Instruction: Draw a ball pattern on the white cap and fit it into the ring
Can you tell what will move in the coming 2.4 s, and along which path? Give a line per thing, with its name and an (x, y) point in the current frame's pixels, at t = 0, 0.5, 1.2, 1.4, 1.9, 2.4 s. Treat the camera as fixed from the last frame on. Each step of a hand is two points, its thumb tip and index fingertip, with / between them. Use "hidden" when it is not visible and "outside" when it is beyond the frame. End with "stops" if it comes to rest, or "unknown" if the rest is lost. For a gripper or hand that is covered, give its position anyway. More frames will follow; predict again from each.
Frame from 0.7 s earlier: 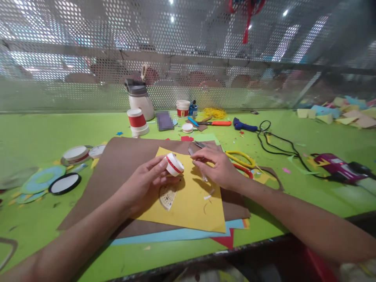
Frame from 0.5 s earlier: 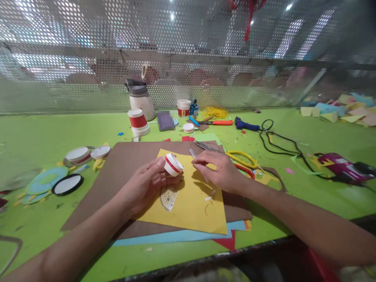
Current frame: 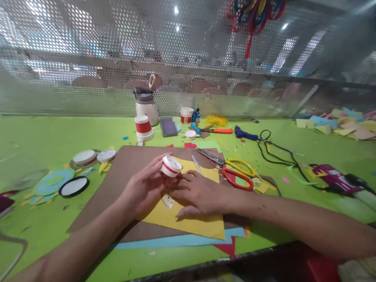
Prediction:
small white paper cup piece with red band and ball pattern: (171, 166) (174, 168) (178, 175) stops
left hand: (166, 161)/(173, 155) (168, 164)/(175, 159) (180, 176)/(186, 166) (176, 170)/(184, 164) (173, 166)/(182, 166) (181, 183)/(179, 157)
right hand: (173, 222)/(169, 198) (192, 172)/(185, 168) (188, 178)/(186, 180) (194, 171)/(192, 171) (188, 181)/(188, 183) (191, 176)/(191, 172)

